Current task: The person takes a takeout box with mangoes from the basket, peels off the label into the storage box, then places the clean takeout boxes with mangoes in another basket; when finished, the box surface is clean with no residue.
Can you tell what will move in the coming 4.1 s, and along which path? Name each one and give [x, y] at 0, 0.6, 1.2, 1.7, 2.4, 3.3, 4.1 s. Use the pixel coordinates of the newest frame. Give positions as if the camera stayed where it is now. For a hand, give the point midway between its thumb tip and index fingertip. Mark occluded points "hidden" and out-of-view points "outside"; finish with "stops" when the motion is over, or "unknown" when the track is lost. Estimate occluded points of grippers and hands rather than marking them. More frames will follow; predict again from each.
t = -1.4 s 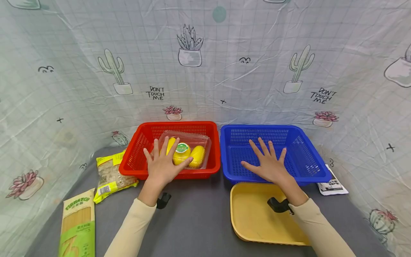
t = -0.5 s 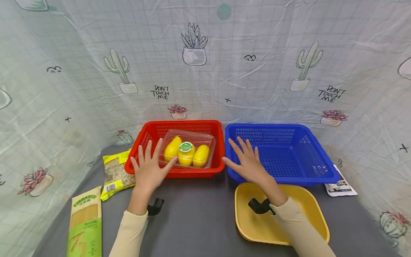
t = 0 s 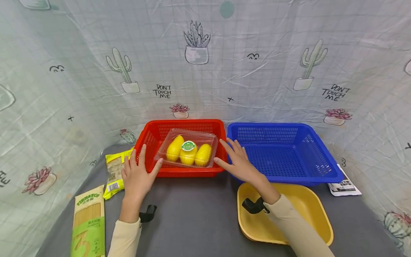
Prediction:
left hand: [151, 154] [138, 159] [138, 165] stops
right hand: [217, 150] [205, 150] [205, 148] [203, 149] [200, 149] [202, 146] [204, 146]

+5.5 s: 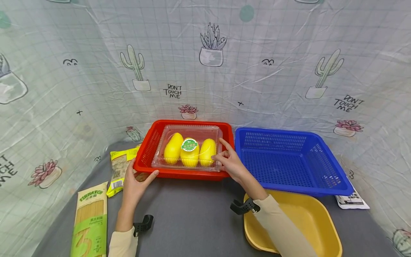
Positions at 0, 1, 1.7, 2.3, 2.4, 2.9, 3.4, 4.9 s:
clear plastic takeout box with three mangoes: [189, 148] [186, 154] [187, 165] [187, 175] [186, 177] [183, 189] [185, 205] [188, 212]
round green and white label: [189, 145] [188, 151] [189, 162] [190, 171] [189, 174] [187, 184] [189, 199] [190, 207]
right hand: [215, 148] [219, 153] [221, 166] [223, 175] [222, 176] [221, 187] [224, 201] [221, 210]

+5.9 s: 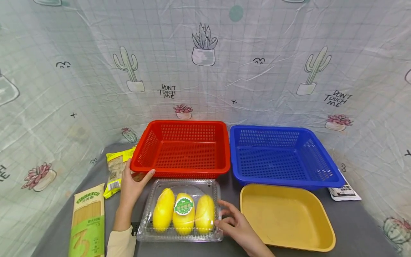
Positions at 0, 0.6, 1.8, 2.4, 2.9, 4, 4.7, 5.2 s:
left hand: [139, 165] [136, 166] [153, 183] [156, 185] stops
right hand: [216, 211] [221, 213] [194, 206] [188, 207] [184, 202] [185, 205] [186, 207] [184, 202]

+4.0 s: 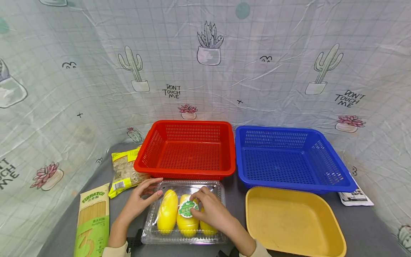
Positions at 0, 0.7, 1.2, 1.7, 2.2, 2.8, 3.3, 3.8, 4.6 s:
round green and white label: [189, 209] [188, 210] [188, 208] [189, 210] [192, 209] [205, 206] [220, 203] [243, 203] [265, 212]
right hand: [189, 207] [190, 209] [188, 204] [191, 207] [195, 206] [209, 203] [224, 200] [246, 201] [268, 208]

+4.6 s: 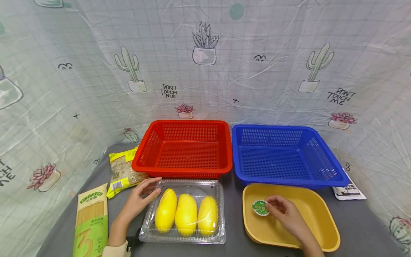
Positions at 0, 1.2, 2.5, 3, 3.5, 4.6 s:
round green and white label: [261, 208] [274, 219] stops
left hand: [158, 185] [158, 185] [159, 186] [158, 184] [157, 186] [155, 193]
right hand: [264, 204] [276, 218] [273, 215] [282, 211] [295, 200] [304, 183]

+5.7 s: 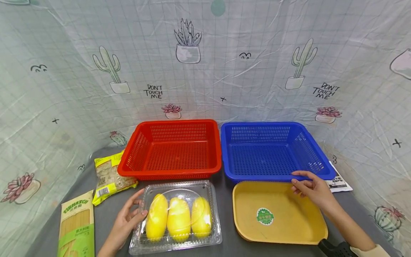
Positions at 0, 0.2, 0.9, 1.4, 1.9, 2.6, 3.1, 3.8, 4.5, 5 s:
clear plastic takeout box with three mangoes: [177, 217] [176, 216] [178, 214] [188, 206] [200, 196] [218, 180] [228, 173] [240, 160] [249, 150] [256, 150]
left hand: [143, 200] [141, 199] [138, 196] [146, 189] [157, 182] [173, 170] [185, 163] [198, 151] [208, 142] [217, 142]

